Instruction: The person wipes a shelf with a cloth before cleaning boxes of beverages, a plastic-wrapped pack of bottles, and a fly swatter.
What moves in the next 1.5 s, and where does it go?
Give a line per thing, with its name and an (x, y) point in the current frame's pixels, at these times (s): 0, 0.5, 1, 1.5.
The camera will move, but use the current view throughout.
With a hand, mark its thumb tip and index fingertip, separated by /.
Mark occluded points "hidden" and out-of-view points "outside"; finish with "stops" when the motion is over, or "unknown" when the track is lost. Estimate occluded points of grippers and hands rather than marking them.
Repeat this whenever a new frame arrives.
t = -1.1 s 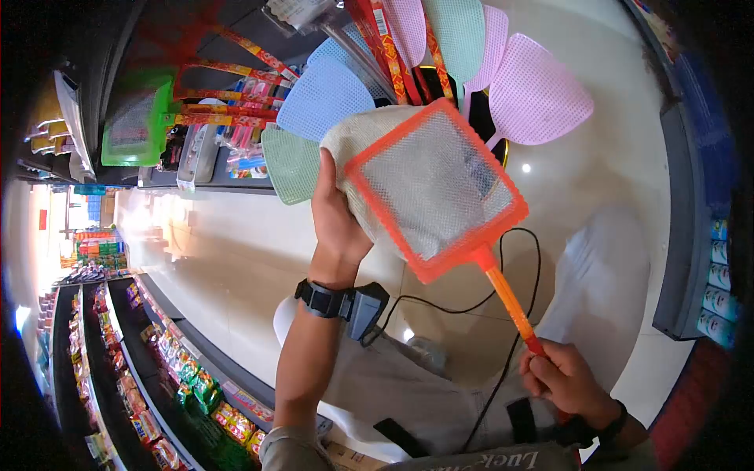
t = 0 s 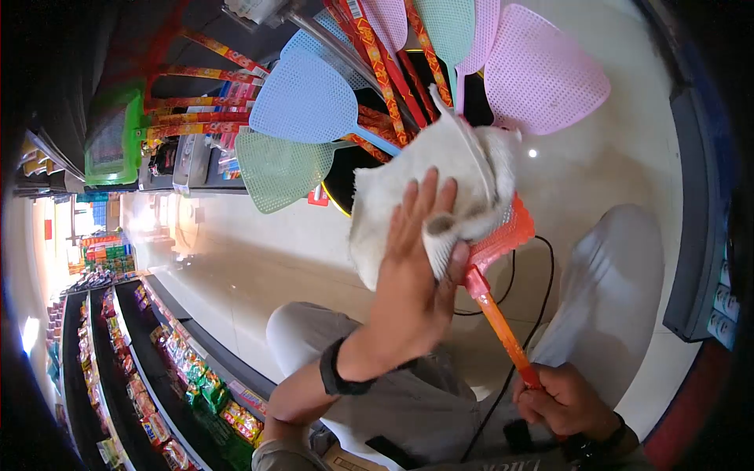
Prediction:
orange mesh fly swatter: (485, 250) (442, 170) (432, 199) (430, 207)
white cleaning cloth: (434, 183) (454, 302) (459, 341) (406, 323)
left hand: (462, 248)/(455, 187) (436, 375)/(461, 325) (442, 291)/(469, 266) (390, 269)/(402, 263)
right hand: (521, 397)/(519, 400) (524, 379)/(518, 388) (524, 385)/(513, 397) (523, 391)/(517, 399)

